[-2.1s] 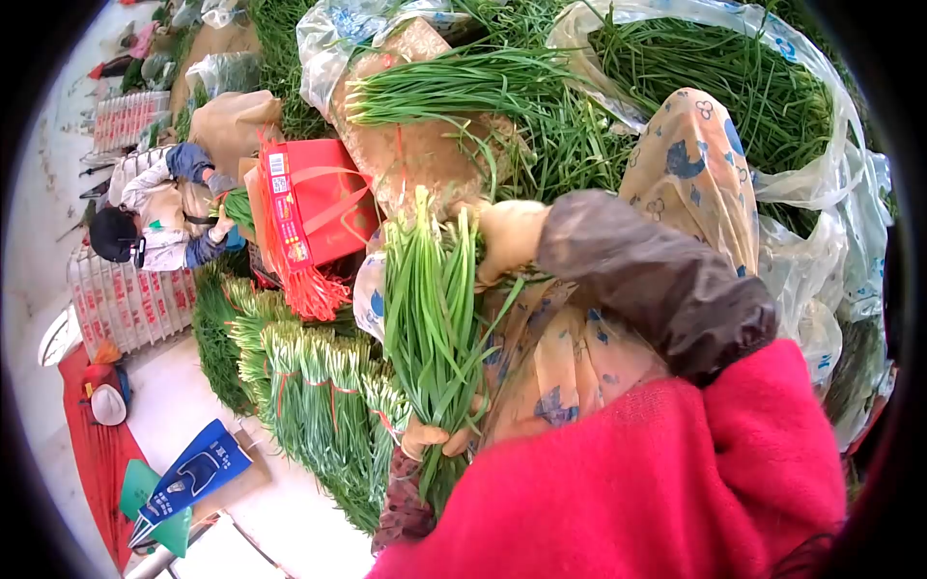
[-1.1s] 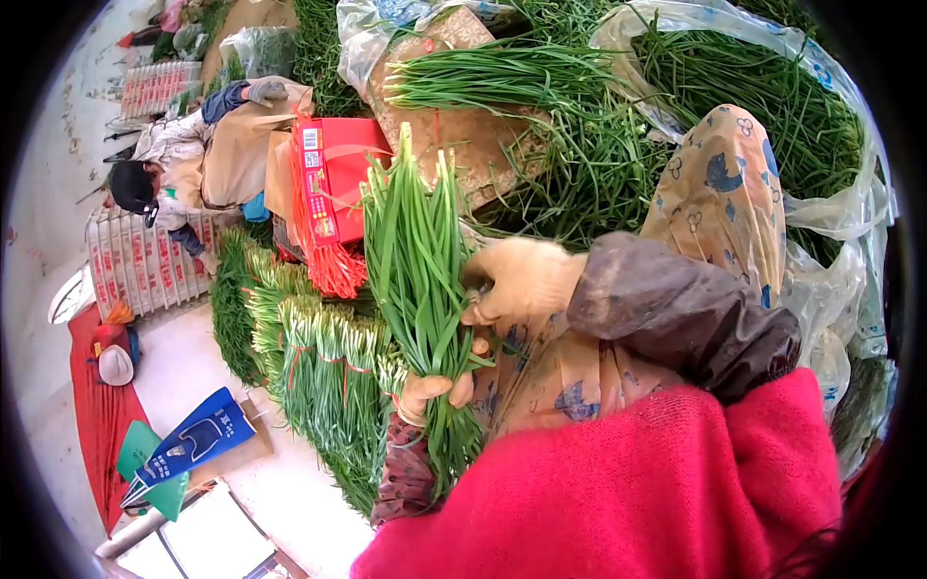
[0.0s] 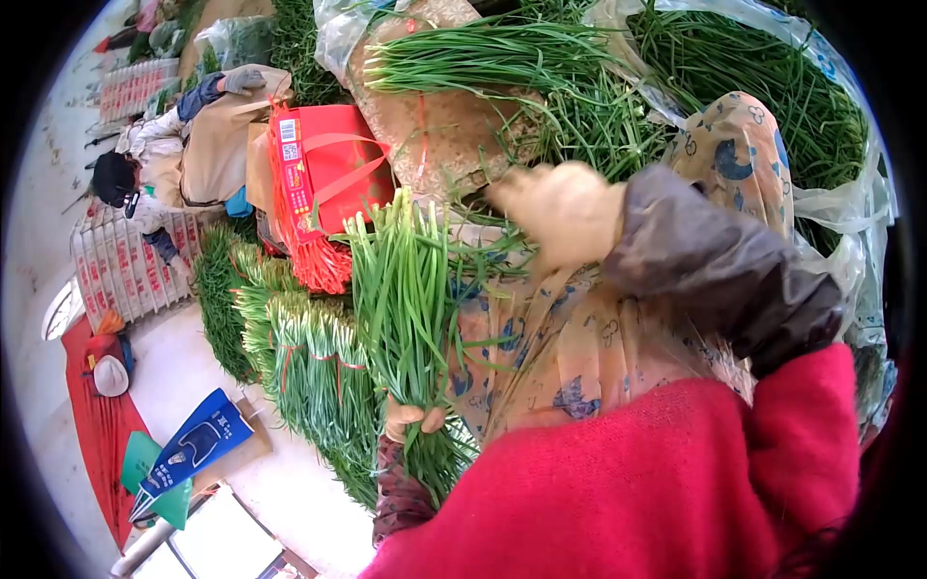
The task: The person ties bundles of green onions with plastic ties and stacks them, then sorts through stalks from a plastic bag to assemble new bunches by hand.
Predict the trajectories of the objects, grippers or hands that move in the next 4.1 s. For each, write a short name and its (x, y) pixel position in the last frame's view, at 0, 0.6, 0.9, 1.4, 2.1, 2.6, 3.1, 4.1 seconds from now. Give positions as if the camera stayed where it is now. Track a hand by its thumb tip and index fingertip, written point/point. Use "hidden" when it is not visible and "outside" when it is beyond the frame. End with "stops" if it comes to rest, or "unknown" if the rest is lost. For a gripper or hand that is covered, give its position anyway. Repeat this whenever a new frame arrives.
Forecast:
bunch of trimmed green onions: (406, 311) (420, 321) (438, 318) (434, 317) (441, 303) (461, 308) (455, 312) (487, 321)
left hand: (416, 410)/(438, 373) (426, 417)/(459, 382) (430, 414)/(466, 384) (430, 413)/(459, 369) (440, 397)/(473, 370) (454, 406)/(473, 371) (450, 413)/(472, 366) (460, 420)/(476, 379)
right hand: (544, 269)/(509, 195) (517, 213)/(508, 201) (556, 143)/(552, 143) (518, 231)/(505, 179) (496, 191)/(499, 186) (538, 187)/(529, 180) (500, 264)/(508, 232) (570, 206)/(549, 192)

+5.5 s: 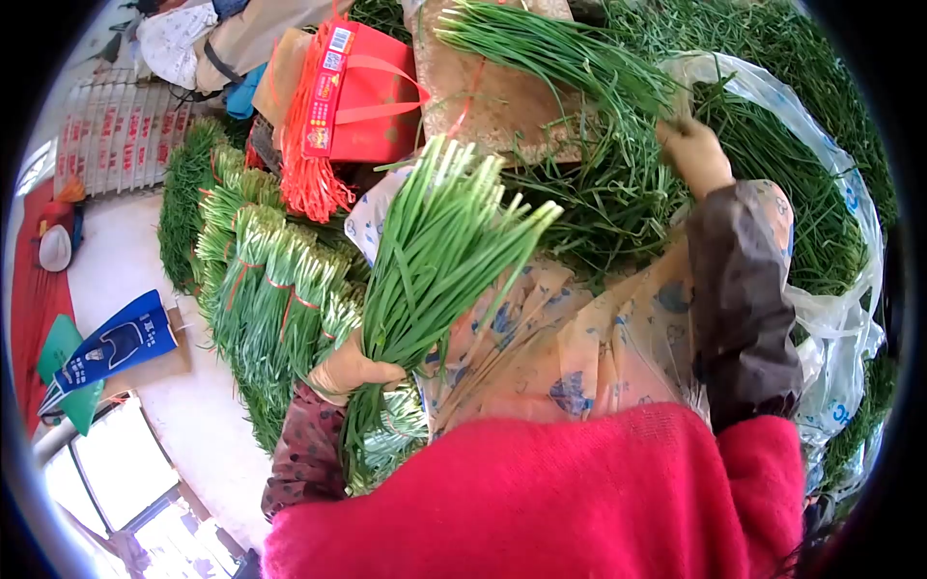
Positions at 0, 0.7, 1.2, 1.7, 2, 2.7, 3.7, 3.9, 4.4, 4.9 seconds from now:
bunch of trimmed green onions: (432, 272) (435, 254) (432, 259) (423, 274) (430, 278) (454, 255) (495, 270) (504, 274) (506, 283) (501, 289)
left hand: (405, 376)/(417, 335) (425, 357)/(431, 301) (422, 352)/(432, 300) (426, 351)/(439, 283) (424, 354)/(442, 285) (435, 354)/(438, 296) (434, 348)/(441, 319) (436, 347)/(453, 285) (428, 354)/(457, 306) (404, 358)/(460, 314)
right hand: (663, 118)/(662, 119) (557, 212)/(563, 220) (597, 186)/(596, 180) (443, 279)/(413, 270) (430, 229)/(421, 222) (619, 117)/(623, 108) (614, 180)/(623, 177) (594, 247)/(575, 179) (594, 199)/(583, 200) (550, 241)/(553, 230)

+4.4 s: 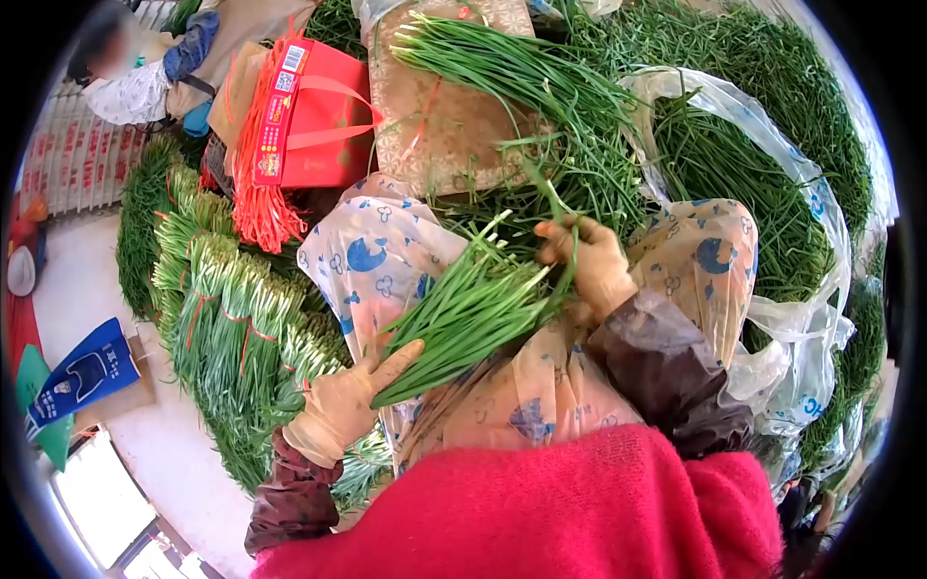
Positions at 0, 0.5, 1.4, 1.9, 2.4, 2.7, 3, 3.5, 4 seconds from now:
bunch of trimmed green onions: (463, 318) (458, 324) (454, 325) (459, 325) (463, 322) (403, 310) (382, 302) (375, 289) (372, 282)
left hand: (388, 392)/(414, 345) (366, 396)/(419, 353) (384, 382)/(409, 344) (383, 380)/(410, 346) (389, 380)/(411, 340) (363, 404)/(368, 367) (360, 399)/(374, 369) (357, 382)/(382, 365) (352, 378)/(381, 366)
right hand: (552, 229)/(540, 230) (507, 269)/(510, 257) (500, 283)/(506, 268) (511, 266)/(508, 252) (503, 239)/(512, 247) (569, 231)/(578, 229) (537, 239)/(535, 206) (484, 166)/(485, 170) (449, 222)/(457, 216)

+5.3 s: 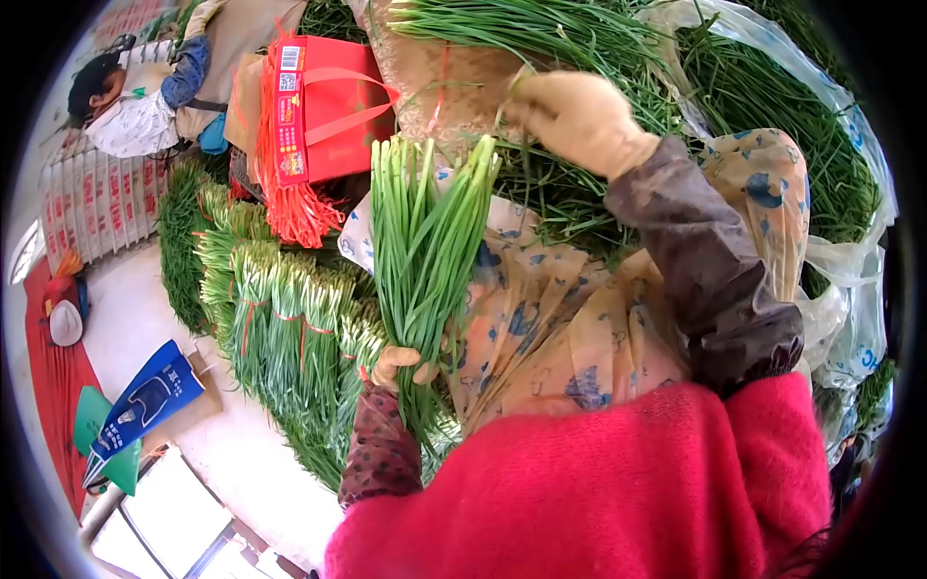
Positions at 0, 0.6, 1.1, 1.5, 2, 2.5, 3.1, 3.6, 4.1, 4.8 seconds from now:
bunch of trimmed green onions: (424, 263) (439, 259) (554, 269) (587, 343) (578, 314) (561, 320) (547, 317) (552, 315) (571, 293) (479, 525)
left hand: (416, 360)/(446, 316) (439, 354)/(450, 322) (489, 394)/(486, 320) (486, 365)/(488, 218) (563, 372)/(578, 294) (548, 356)/(546, 292) (534, 372)/(522, 296) (509, 343)/(485, 267) (540, 337)/(559, 288) (434, 447)/(303, 198)
right hand: (511, 108)/(515, 97) (501, 161)/(477, 176) (579, 112)/(500, 152) (629, 165)/(534, 223) (666, 256)/(652, 215) (623, 204)/(625, 198) (628, 257)/(585, 206) (640, 313)/(601, 168) (563, 218)/(557, 172) (269, 411)/(140, 302)

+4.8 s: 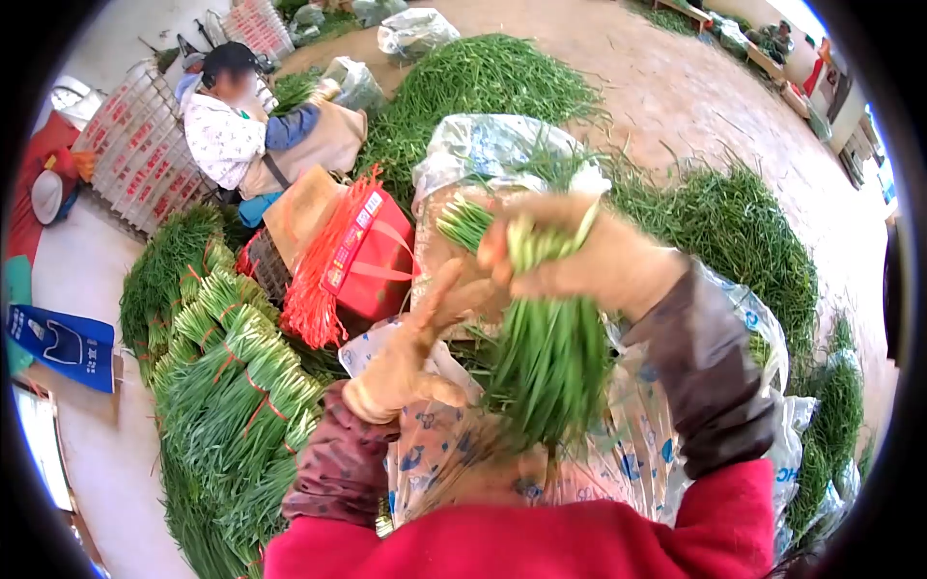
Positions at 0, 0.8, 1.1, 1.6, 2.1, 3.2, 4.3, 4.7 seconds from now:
bunch of trimmed green onions: (550, 333) (528, 399) (534, 400) (534, 391) (539, 397) (419, 239) (553, 318) (557, 319)
left hand: (480, 401)/(469, 279) (510, 342)/(552, 342) (516, 333)/(553, 346) (529, 331)/(553, 328) (535, 341)/(561, 335) (476, 204)/(452, 150) (472, 211)/(467, 222) (470, 195)/(466, 200)
right hand: (515, 293)/(490, 257) (526, 350)/(540, 236) (533, 327)/(528, 251) (556, 286)/(536, 260) (537, 324)/(526, 305) (492, 290)/(515, 172) (547, 304)/(547, 288) (548, 310)/(546, 293)

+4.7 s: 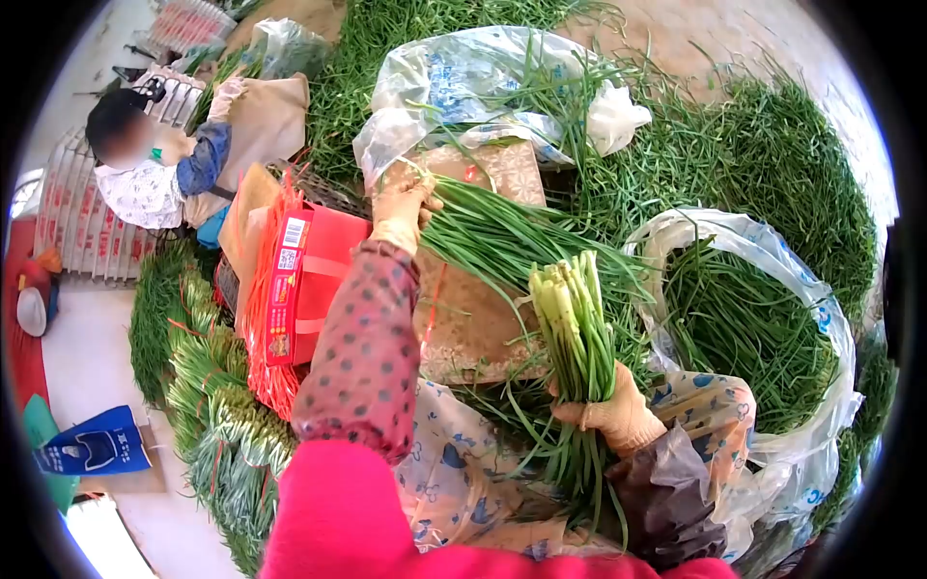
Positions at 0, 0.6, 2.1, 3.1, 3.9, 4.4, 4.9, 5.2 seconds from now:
bunch of trimmed green onions: (582, 362) (659, 228) (560, 253) stops
bunch of untrimmed green onions: hidden hidden (758, 333) (742, 303) (740, 301) (753, 301) (794, 337) (781, 353)
left hand: (430, 177)/(429, 182) (468, 357)/(477, 352) (591, 428)/(600, 405) (709, 376)/(704, 348) (698, 267)/(680, 237) (722, 349)/(707, 300) (789, 402)/(797, 301) (786, 443)/(823, 360)
right hand: (558, 415)/(559, 368) (604, 293)/(610, 206) (731, 348)/(754, 298) (748, 351)/(777, 307) (743, 357)/(775, 310) (757, 356)/(781, 312) (758, 393)/(780, 331) (785, 403)/(804, 365)

